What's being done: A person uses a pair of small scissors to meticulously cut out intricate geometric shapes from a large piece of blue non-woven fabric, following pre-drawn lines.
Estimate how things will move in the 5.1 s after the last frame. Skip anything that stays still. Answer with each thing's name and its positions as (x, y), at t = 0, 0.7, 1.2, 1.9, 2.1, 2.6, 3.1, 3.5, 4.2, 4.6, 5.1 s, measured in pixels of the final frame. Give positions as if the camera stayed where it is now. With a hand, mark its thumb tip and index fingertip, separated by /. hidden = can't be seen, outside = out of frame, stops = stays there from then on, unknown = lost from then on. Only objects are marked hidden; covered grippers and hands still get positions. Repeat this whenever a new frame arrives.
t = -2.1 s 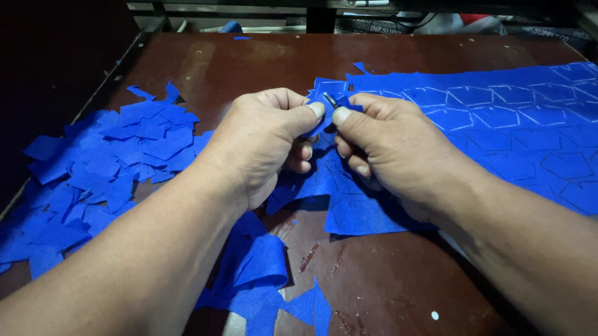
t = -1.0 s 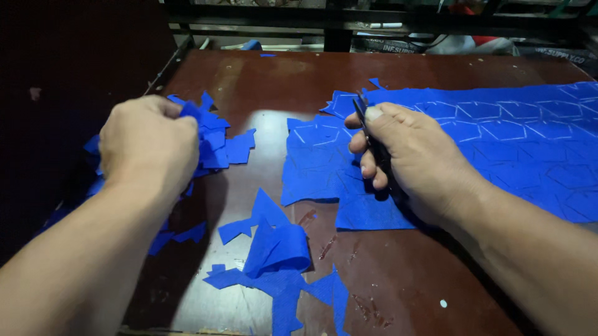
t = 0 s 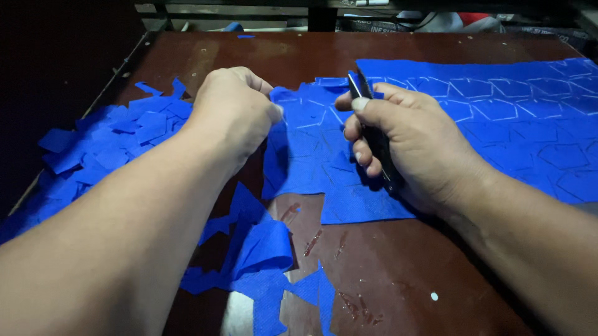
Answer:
small black scissors: (376, 138) (372, 140) (379, 135) (375, 105) (375, 135) (392, 126) (373, 120) (387, 131) (377, 130) (390, 120) (395, 128)
large blue fabric sheet with drawn outlines: (481, 135) (480, 132) (480, 123) (480, 130) (478, 131) (485, 131) (487, 138) (497, 141) (490, 133) (484, 131) (484, 131)
jagged blue fabric piece with chalk outline: hidden hidden hidden hidden hidden hidden hidden hidden hidden (296, 82) (279, 79)
left hand: (278, 115)/(277, 105) (315, 89)/(316, 90) (309, 88)/(319, 83) (346, 111)/(347, 113) (329, 105)/(331, 108) (315, 95)/(313, 106) (316, 101)/(314, 114) (317, 103)/(314, 114) (304, 103)/(309, 98) (293, 98)/(290, 89) (285, 94)/(273, 86)
right hand: (354, 105)/(338, 103) (356, 98)/(336, 102) (363, 92)/(345, 97) (335, 116)/(344, 94) (348, 100)/(351, 102) (395, 74)/(373, 77) (373, 132)/(360, 115) (375, 141)/(372, 106) (377, 134)/(384, 128) (391, 122)/(401, 116) (373, 140)/(388, 112)

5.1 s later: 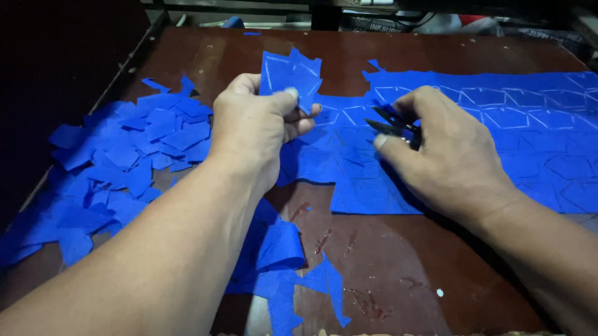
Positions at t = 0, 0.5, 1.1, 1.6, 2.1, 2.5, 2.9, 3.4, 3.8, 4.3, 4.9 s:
small black scissors: (402, 129) (416, 94) (367, 72) (367, 129) (356, 140) (354, 140) (352, 144) (356, 148) (352, 143) (347, 134) (357, 142)
jagged blue fabric piece with chalk outline: (291, 78) (293, 74) (315, 79) (302, 79) (304, 81) (303, 79) (294, 70) (304, 76) (309, 78) (311, 79) (303, 74)
left hand: (296, 93)/(284, 85) (296, 80)/(284, 87) (292, 57)/(305, 80) (307, 91)/(292, 86) (312, 89)/(294, 93) (312, 90)/(298, 89) (297, 74)/(287, 81) (312, 88)/(296, 89) (317, 88)/(300, 92) (318, 90)/(303, 91) (307, 82)/(293, 87)
right hand: (381, 140)/(396, 112) (414, 108)/(412, 77) (333, 94)/(345, 93) (353, 99)/(336, 97) (348, 98)/(341, 129) (342, 110)/(338, 137) (339, 110)/(319, 122) (342, 107)/(323, 124) (340, 109)/(328, 125) (338, 106)/(338, 133) (343, 105)/(323, 122)

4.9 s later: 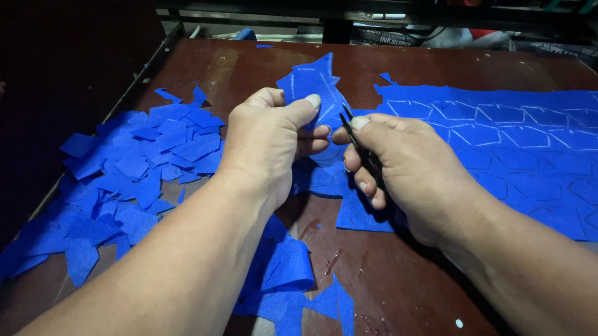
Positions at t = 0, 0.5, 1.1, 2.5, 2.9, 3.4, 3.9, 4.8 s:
small black scissors: (368, 159) (364, 154) (364, 155) (364, 154) (367, 156) (367, 155) (368, 155) (384, 153)
jagged blue fabric piece with chalk outline: (314, 89) (322, 94) (323, 95) (331, 107) (336, 112) (340, 119) (342, 124) (336, 128)
left hand: (318, 97)/(303, 101) (330, 106)/(293, 111) (323, 93)/(309, 104) (328, 91)/(316, 112) (336, 98)/(320, 117) (337, 100)/(323, 117) (333, 101)/(325, 119) (336, 124)/(337, 111)
right hand: (355, 121)/(334, 138) (352, 120)/(344, 138) (348, 125)/(339, 138) (352, 119)/(356, 150) (356, 118)/(360, 146) (357, 116)/(366, 143) (354, 114)/(351, 143) (368, 99)/(359, 115)

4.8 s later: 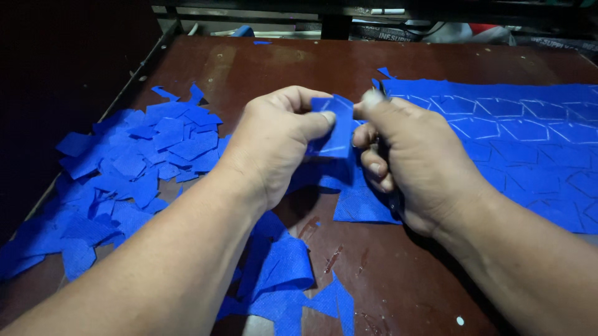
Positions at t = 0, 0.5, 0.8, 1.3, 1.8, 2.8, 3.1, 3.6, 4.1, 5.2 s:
small black scissors: (383, 149) (380, 150) (371, 151) (371, 150) (372, 150) (378, 144) (381, 148) (378, 152) (380, 151) (359, 151)
jagged blue fabric piece with chalk outline: (335, 124) (325, 99) (324, 98) (334, 102) (335, 106) (336, 110) (344, 125) (324, 106) (319, 103) (314, 101)
left hand: (334, 120)/(335, 107) (322, 104)/(312, 106) (322, 97)/(303, 109) (333, 106)/(314, 112) (336, 110)/(318, 114) (332, 115)/(319, 117) (340, 136)/(336, 130) (308, 95)/(306, 97) (314, 114)/(313, 105) (320, 103)/(311, 102)
right hand: (367, 95)/(358, 111) (375, 96)/(341, 117) (363, 109)/(339, 125) (361, 107)/(354, 145) (359, 108)/(356, 145) (371, 102)/(364, 131) (353, 116)/(364, 115) (367, 102)/(348, 131) (366, 111)/(345, 115) (349, 114)/(332, 134)

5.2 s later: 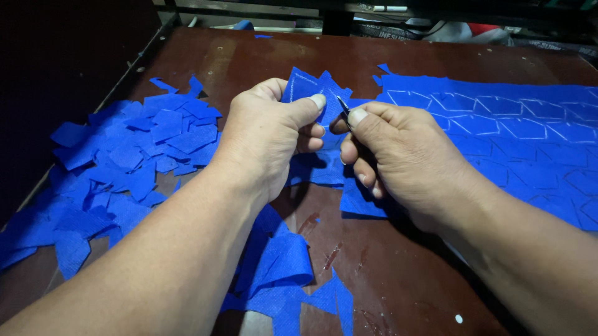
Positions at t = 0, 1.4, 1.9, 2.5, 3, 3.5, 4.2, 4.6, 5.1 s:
small black scissors: (361, 147) (363, 149) (374, 150) (370, 152) (368, 154) (371, 153) (367, 152) stops
jagged blue fabric piece with chalk outline: (316, 95) (318, 98) (312, 94) (316, 89) (316, 85) (319, 89) (324, 89) stops
left hand: (322, 98)/(313, 97) (327, 107)/(315, 106) (317, 107)/(308, 85) (312, 102)/(311, 94) (313, 91)/(315, 93) (310, 105)/(317, 96) (321, 97)/(313, 102) stops
right hand: (352, 109)/(334, 130) (351, 108)/(348, 152) (363, 113)/(341, 130) (360, 111)/(335, 132) (353, 112)/(332, 134) stops

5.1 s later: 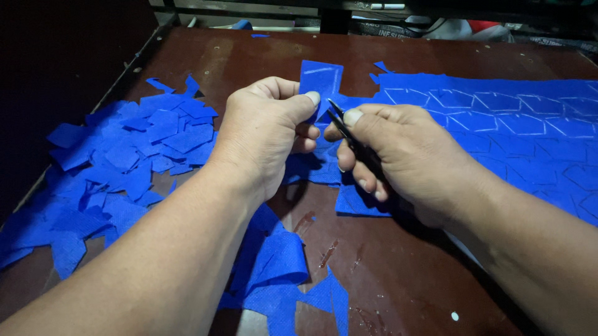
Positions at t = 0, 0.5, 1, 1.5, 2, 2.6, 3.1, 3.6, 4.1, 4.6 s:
small black scissors: (363, 152) (360, 148) (359, 149) (358, 149) (363, 148) (363, 119) (384, 143) (367, 144) (366, 143) (363, 141)
jagged blue fabric piece with chalk outline: (321, 89) (322, 90) (323, 89) (323, 89) (317, 90) (328, 107) (327, 98) stops
left hand: (318, 94)/(311, 99) (326, 101)/(313, 102) (325, 103)/(314, 103) (325, 103)/(312, 103) (317, 91)/(300, 97) (332, 101)/(318, 109) (314, 114)/(315, 100) (322, 111)/(323, 98) (329, 106)/(319, 102) (338, 101)/(324, 105)
right hand: (347, 111)/(328, 136) (346, 112)/(336, 135) (343, 114)/(329, 133) (341, 115)/(331, 135) (348, 110)/(335, 131) (340, 130)/(342, 127) (379, 99)/(361, 106) (360, 103)/(339, 126) (358, 105)/(342, 124) (351, 103)/(351, 136)

